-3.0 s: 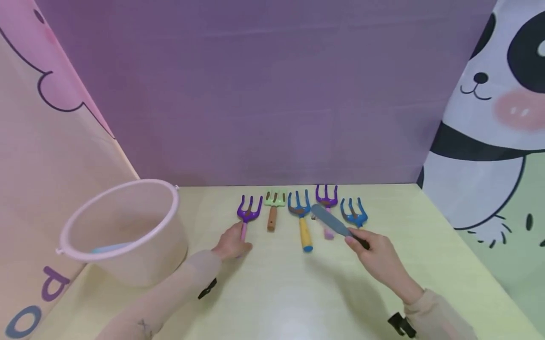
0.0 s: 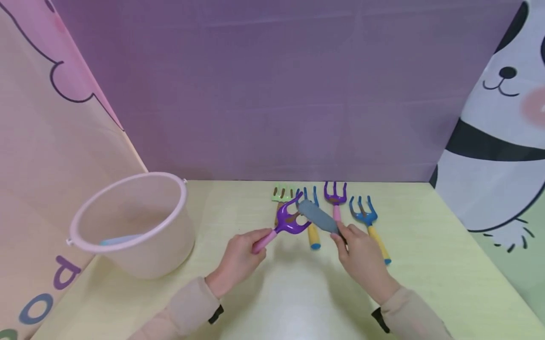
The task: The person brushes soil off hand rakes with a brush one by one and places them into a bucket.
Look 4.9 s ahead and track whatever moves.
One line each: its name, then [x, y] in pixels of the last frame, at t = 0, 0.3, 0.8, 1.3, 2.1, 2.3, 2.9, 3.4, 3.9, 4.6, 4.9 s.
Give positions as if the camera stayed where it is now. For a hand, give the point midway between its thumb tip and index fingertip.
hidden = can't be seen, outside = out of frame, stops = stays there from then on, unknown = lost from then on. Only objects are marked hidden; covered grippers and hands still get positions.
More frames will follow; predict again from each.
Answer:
gray-blue brush with black handle: [326, 222] [326, 223] [319, 228] [314, 232] [314, 230] [317, 231] [324, 223] [308, 235] stops
right hand: [335, 230] [334, 230] [327, 236] [323, 239] [324, 233] [326, 235] [332, 230] [316, 242] [314, 243] [316, 240] [317, 238]

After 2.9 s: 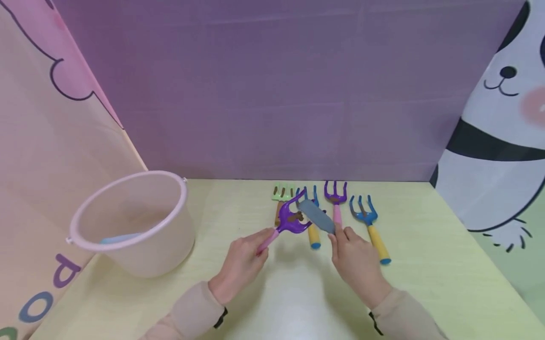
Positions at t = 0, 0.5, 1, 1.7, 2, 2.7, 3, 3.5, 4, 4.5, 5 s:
gray-blue brush with black handle: [324, 222] [308, 234] [307, 234] [308, 234] [307, 234] [313, 231] [319, 227] [333, 219] [356, 214] [353, 217] [351, 219]
purple hand rake with pink handle: [275, 233] [277, 237] [271, 240] [273, 240] [275, 239] [273, 239] [272, 239] [265, 238] [259, 228] [261, 228] [258, 233]
left hand: [272, 239] [272, 245] [268, 246] [269, 246] [271, 245] [269, 244] [268, 245] [260, 245] [255, 236] stops
right hand: [333, 230] [316, 241] [314, 242] [317, 240] [317, 238] [321, 235] [328, 233] [343, 227] [364, 221] [362, 226] [360, 227]

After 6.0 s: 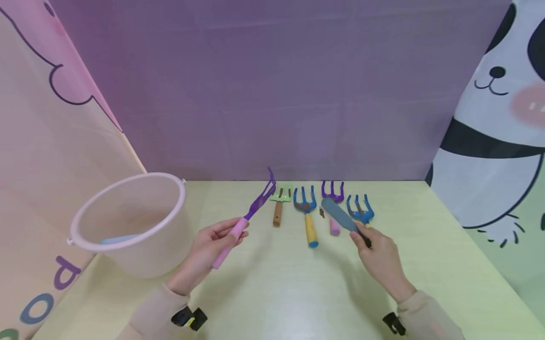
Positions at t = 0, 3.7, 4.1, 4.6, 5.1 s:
purple hand rake with pink handle: [245, 220] [138, 229] stops
left hand: [242, 228] [153, 192] [173, 161] [233, 211] [264, 213]

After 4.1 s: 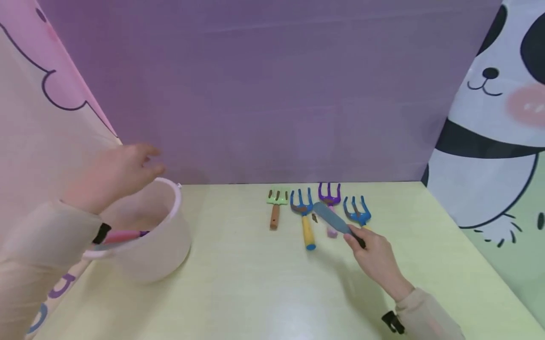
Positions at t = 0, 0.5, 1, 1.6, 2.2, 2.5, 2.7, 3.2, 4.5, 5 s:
green hand rake with wooden handle: [276, 207] [276, 207] [276, 207] [277, 205] [277, 204] [273, 204] [272, 204] [268, 203] [265, 213] [277, 228]
left hand: [167, 164] [229, 215] [260, 216] [282, 217] [277, 212] [274, 208] [272, 207] [268, 206] [261, 218] [271, 234]

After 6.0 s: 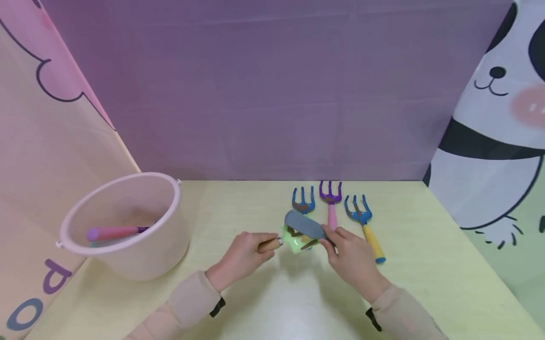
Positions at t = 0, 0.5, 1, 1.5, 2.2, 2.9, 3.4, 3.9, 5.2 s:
gray-blue brush with black handle: [314, 230] [317, 231] [323, 230] [327, 227] [315, 231] [309, 240] [309, 238] [313, 232] [320, 237]
right hand: [323, 234] [329, 233] [333, 234] [337, 234] [324, 240] [318, 244] [317, 244] [322, 239] [328, 240]

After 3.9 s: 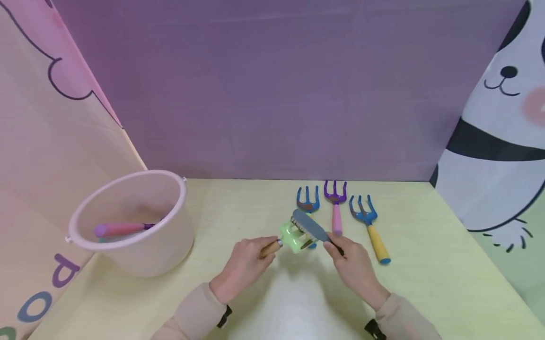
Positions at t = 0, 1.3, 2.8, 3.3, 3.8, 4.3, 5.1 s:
right hand: [326, 239] [333, 240] [333, 235] [326, 231] [325, 234] [331, 237] [325, 224]

